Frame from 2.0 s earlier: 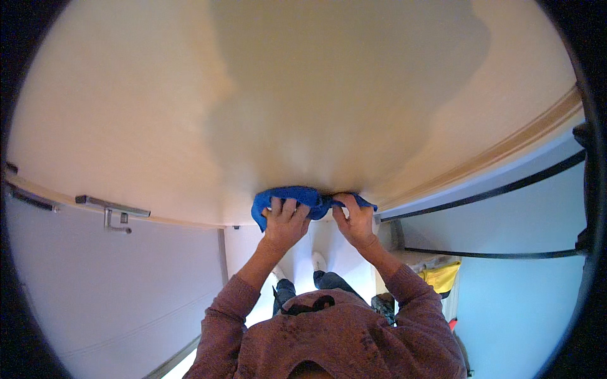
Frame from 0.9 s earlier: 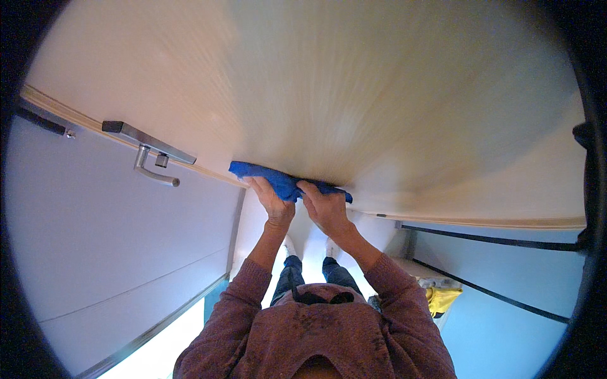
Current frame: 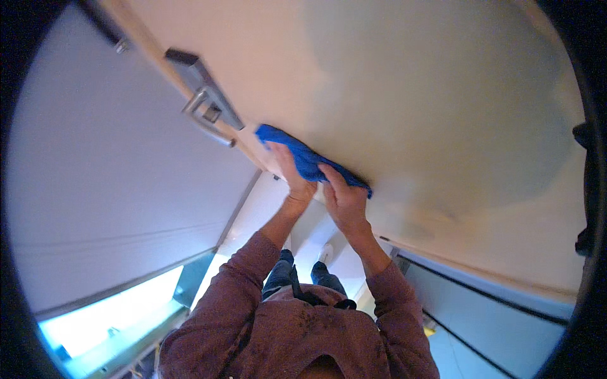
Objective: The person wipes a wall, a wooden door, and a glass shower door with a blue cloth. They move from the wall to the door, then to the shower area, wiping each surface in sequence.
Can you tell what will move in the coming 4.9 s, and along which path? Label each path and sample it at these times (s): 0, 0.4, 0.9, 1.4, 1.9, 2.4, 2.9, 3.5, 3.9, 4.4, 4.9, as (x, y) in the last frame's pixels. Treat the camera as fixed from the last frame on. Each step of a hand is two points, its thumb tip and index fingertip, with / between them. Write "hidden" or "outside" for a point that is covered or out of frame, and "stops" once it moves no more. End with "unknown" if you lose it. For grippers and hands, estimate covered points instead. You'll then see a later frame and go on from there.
blue cloth: (307, 160) (301, 170) (146, 160) (155, 96) (112, 106) (144, 156) (96, 214) (139, 240) (89, 278) (128, 283) (96, 299)
left hand: (298, 150)/(278, 134) (295, 170)/(287, 160) (142, 166)/(125, 167) (146, 122)/(134, 114) (117, 125)/(101, 132) (150, 172)/(131, 166) (90, 235)/(85, 225) (137, 249)/(130, 252) (86, 288)/(82, 295) (122, 286)/(117, 292) (90, 304)/(89, 307)
right hand: (327, 180)/(323, 165) (315, 188)/(314, 179) (178, 161)/(171, 143) (159, 121)/(162, 99) (121, 104)/(114, 77) (148, 146)/(141, 136) (100, 189)/(93, 180) (143, 231)/(137, 231) (97, 264)/(90, 258) (132, 276)/(124, 276) (99, 297)/(91, 293)

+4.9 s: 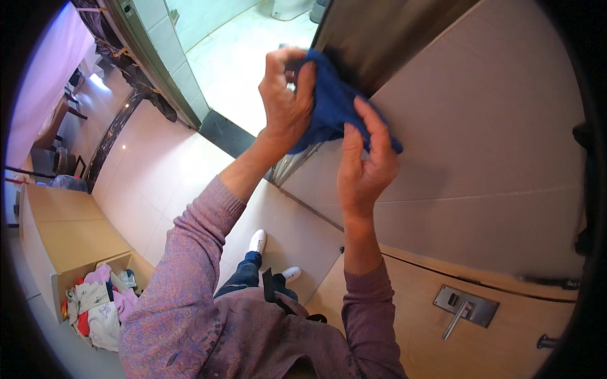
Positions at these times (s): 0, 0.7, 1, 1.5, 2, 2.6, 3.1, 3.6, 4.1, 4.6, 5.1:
blue cloth: (330, 104) (299, 159) (326, 153) (423, 173) (461, 201) (436, 215) (490, 251) (411, 244) (456, 226) (383, 202) (373, 134)
left hand: (307, 66)/(299, 60) (295, 151)/(283, 137) (310, 149)/(304, 139) (404, 154)/(413, 140) (444, 182)/(455, 174) (425, 210)/(436, 203) (464, 246)/(478, 241) (412, 249)/(421, 244) (448, 223)/(466, 217) (374, 202)/(380, 192) (353, 126)/(353, 111)
right hand: (344, 130)/(354, 108) (309, 164)/(307, 157) (353, 163)/(353, 152) (430, 176)/(455, 168) (474, 211)/(487, 211) (430, 216)/(447, 213) (496, 253)/(508, 258) (422, 247)/(426, 252) (462, 245)/(472, 246) (393, 207)/(401, 204) (396, 155)/(414, 150)

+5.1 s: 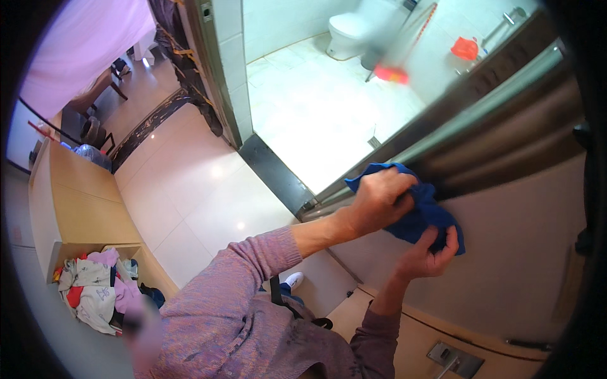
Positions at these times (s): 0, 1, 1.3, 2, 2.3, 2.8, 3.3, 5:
blue cloth: (417, 210) (320, 191) (296, 190) (226, 33) outside (208, 27) outside (212, 61)
left hand: (404, 201)/(409, 191) (316, 185)/(314, 179) (288, 185)/(288, 179) (214, 33)/(207, 27) outside (206, 35)/(196, 29) outside (205, 49)/(199, 50)
right hand: (431, 230)/(445, 227) (324, 200)/(326, 198) (306, 189)/(308, 188) (244, 39)/(247, 36) outside (217, 25)/(217, 18) outside (234, 65)/(237, 59)

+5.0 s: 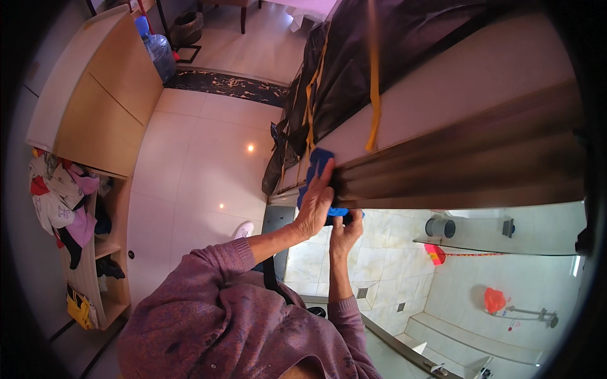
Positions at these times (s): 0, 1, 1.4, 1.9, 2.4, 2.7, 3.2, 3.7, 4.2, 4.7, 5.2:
blue cloth: (322, 189) (324, 211) (353, 226) (348, 224) (340, 222) (386, 225) (412, 221) (489, 206) (383, 204) (474, 192) (355, 203)
left hand: (330, 190)/(326, 163) (319, 226)/(316, 194) (333, 222)/(334, 213) (301, 191)/(300, 182) (320, 201)/(310, 173) (321, 207)/(319, 179) (377, 208)/(369, 163) (382, 212)/(392, 166) (382, 204)/(386, 159) (369, 198)/(364, 151) (363, 193)/(347, 143)
right hand: (335, 211)/(344, 211) (363, 221)/(368, 215) (407, 218)/(424, 216) (381, 214)/(384, 212) (380, 210)/(387, 207) (428, 214)/(433, 210) (420, 201)/(433, 205) (517, 187)/(533, 197) (387, 200)/(400, 196) (495, 198)/(500, 184) (388, 191)/(374, 189)

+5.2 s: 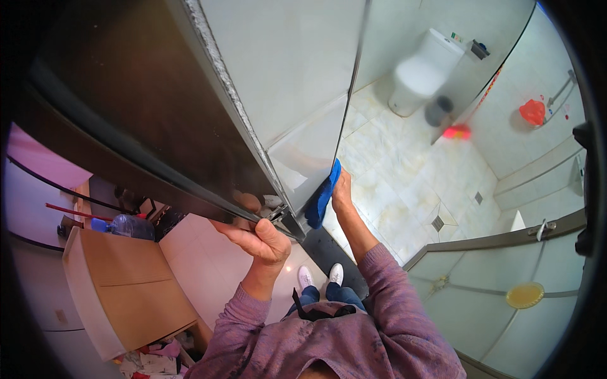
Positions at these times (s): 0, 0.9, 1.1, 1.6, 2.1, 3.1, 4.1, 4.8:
blue cloth: (322, 194) (336, 156) (382, 113) (290, 129) (249, 60) (270, 17) (258, 246) (257, 223)
left hand: (260, 220)/(204, 213) (262, 218)/(207, 210) (265, 218)/(217, 206) (269, 224)/(224, 205) unknown
right hand: (335, 159)/(325, 169) (356, 130)/(343, 125) (379, 133)/(371, 97) (256, 181)/(256, 144) (248, 95)/(246, 44) (235, 150)/(201, 111) (278, 262)/(236, 251) (242, 221)/(241, 119)

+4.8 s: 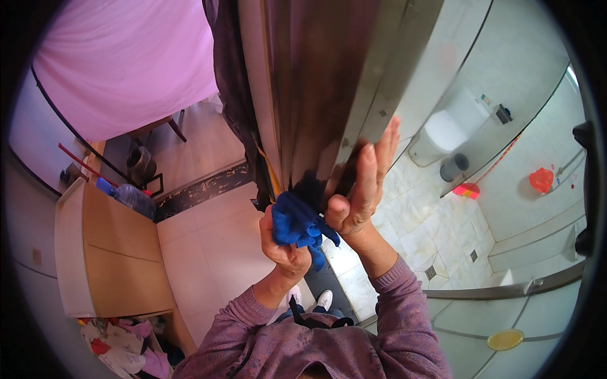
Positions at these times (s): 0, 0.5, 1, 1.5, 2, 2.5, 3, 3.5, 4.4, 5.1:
blue cloth: (301, 225) (294, 227) (293, 228) (292, 230) (290, 231) (290, 237) (291, 233) (290, 234) (305, 253) (347, 182)
left hand: (295, 242)/(272, 207) (294, 246)/(260, 215) (295, 245)/(262, 214) (292, 244)/(259, 213) (295, 252)/(257, 216) (302, 248)/(255, 229) (303, 247)/(256, 221) (299, 246)/(258, 217) (317, 279)/(293, 234) (293, 251)/(273, 189)
right hand: (331, 210)/(360, 133) (386, 152)/(448, 57) (403, 132)/(443, 70) (373, 174)/(396, 91) (351, 195)/(377, 119) (350, 187)/(388, 110) (386, 148)/(442, 75) (383, 174)/(411, 108) (321, 282)/(338, 256) (325, 198)/(339, 174)

